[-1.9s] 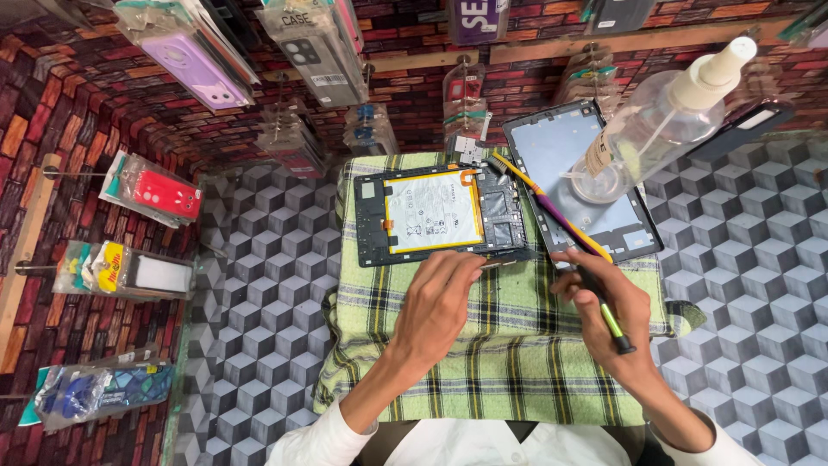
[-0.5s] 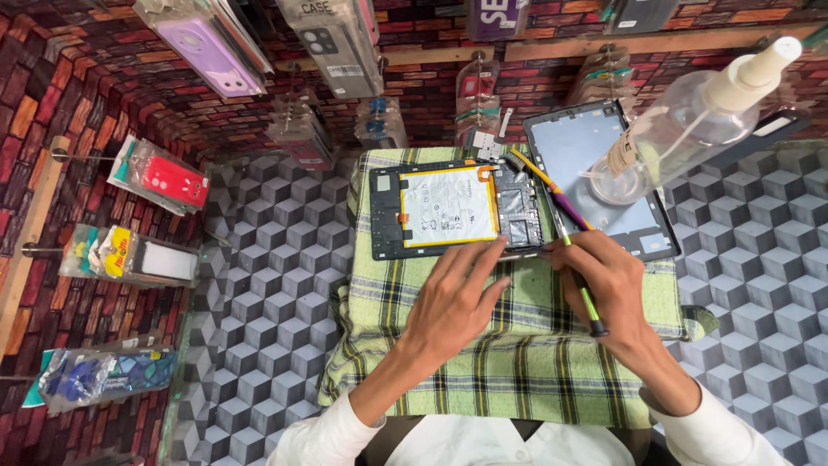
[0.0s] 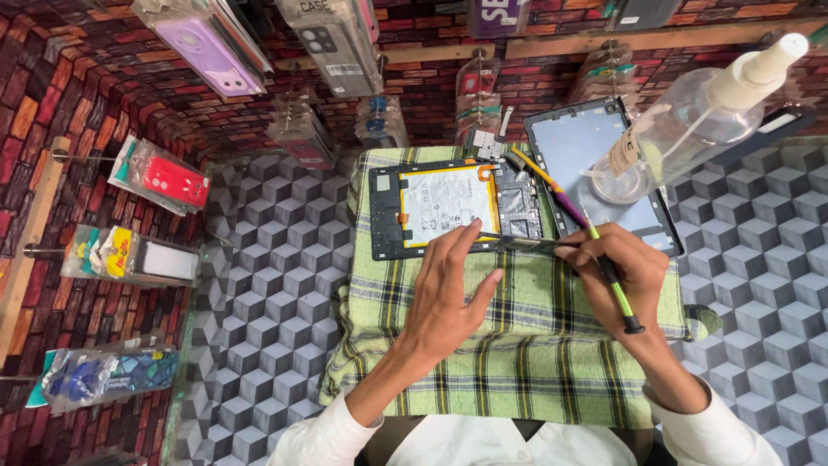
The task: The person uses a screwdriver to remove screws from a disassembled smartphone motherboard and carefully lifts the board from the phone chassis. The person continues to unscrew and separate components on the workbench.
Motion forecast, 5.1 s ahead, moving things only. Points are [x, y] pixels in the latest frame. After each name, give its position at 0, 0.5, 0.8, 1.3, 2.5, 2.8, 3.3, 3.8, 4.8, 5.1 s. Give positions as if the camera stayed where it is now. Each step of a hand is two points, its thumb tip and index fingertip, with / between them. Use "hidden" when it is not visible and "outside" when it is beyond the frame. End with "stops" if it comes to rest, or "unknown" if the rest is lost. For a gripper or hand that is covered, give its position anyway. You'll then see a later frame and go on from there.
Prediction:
blue circuit board: [515, 243] [510, 258] [513, 251] [506, 253] [500, 251] [500, 251] [500, 256] stops
green and black screwdriver: [611, 274] [594, 275] [604, 268] [618, 287] [580, 297] [581, 297] [575, 300] [578, 313] [567, 314] [560, 321]
left hand: [499, 275]/[475, 223] [491, 271]/[482, 253] [482, 258]/[483, 246] [466, 253]/[472, 227] [482, 269]/[476, 236] [482, 271]/[477, 237] [500, 282]/[487, 233] [490, 281]/[489, 235] [496, 282]/[490, 237] [496, 281]/[491, 240]
right hand: [570, 249]/[582, 256] [559, 255]/[564, 258] [565, 247]/[572, 247] [607, 261]/[592, 250] [552, 286]/[550, 268] [552, 286]/[549, 271] [548, 290]/[546, 271] [544, 292]/[553, 283] [545, 299]/[545, 285] [540, 298]/[537, 281]

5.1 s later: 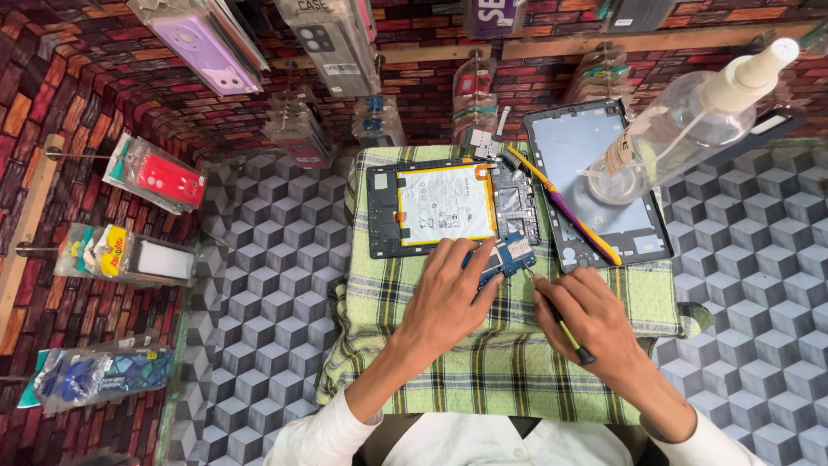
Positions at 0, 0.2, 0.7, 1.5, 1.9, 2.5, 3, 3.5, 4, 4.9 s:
green and black screwdriver: [559, 318] [548, 324] [549, 325] [549, 319] [549, 318] [541, 320] [540, 319] [539, 317] [534, 319] [546, 314]
left hand: [496, 279]/[491, 239] [496, 278]/[491, 238] [495, 278]/[493, 237] [495, 268]/[491, 238] [489, 264]/[491, 235] stops
right hand: [540, 296]/[537, 279] [533, 302]/[532, 287] [534, 306]/[529, 285] [536, 301]/[531, 279] [535, 301]/[531, 282] [528, 299]/[529, 285] [530, 309]/[525, 281] [524, 295]/[526, 279] [523, 299]/[523, 285] [528, 292]/[531, 280]

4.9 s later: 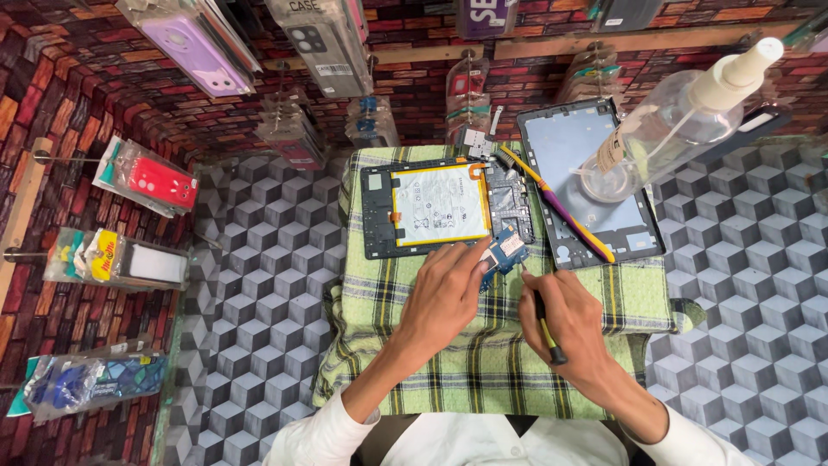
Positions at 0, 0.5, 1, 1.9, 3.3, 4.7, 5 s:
green and black screwdriver: [542, 315] [541, 315] [539, 319] [533, 318] [541, 318] [560, 328] [559, 328]
left hand: [483, 266]/[488, 239] [483, 266]/[488, 239] [484, 267]/[488, 238] [485, 269]/[490, 238] [487, 267]/[489, 241] [488, 276]/[493, 247] [494, 280]/[493, 244]
right hand: [524, 292]/[527, 280] [524, 295]/[525, 278] [523, 298]/[522, 281] [520, 296]/[519, 281] [524, 296]/[524, 280] [541, 304]/[542, 292] [539, 306]/[544, 302]

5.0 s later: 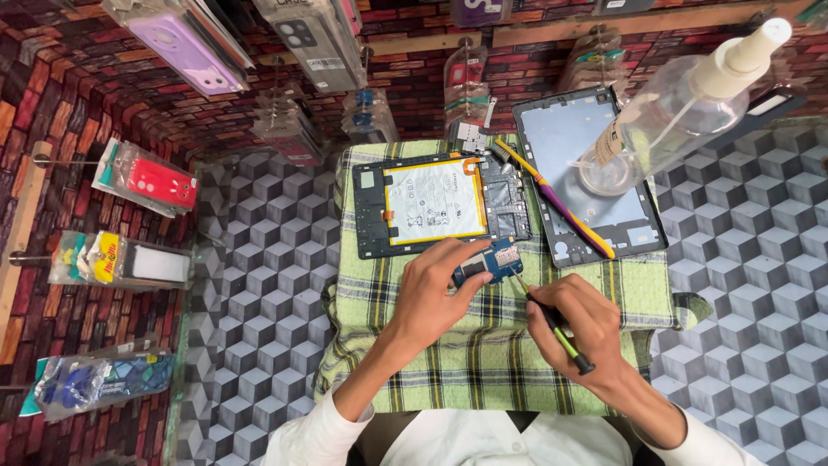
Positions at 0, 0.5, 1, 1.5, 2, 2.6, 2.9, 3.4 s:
green and black screwdriver: [554, 325] [552, 324] [547, 325] [534, 330] [519, 330] [528, 328] [542, 325] [554, 329]
left hand: [488, 277]/[485, 241] [489, 277]/[487, 242] [489, 277]/[487, 242] [488, 276]/[485, 241] [485, 273]/[483, 243] [475, 260]/[482, 241] [472, 266]/[486, 241] [470, 275]/[478, 220]
right hand: [534, 302]/[539, 299] [533, 301]/[538, 299] [530, 301]/[534, 297] [522, 306]/[522, 301] [509, 308]/[512, 296] [516, 304]/[518, 299] [526, 300]/[529, 294] [536, 301]/[544, 301]

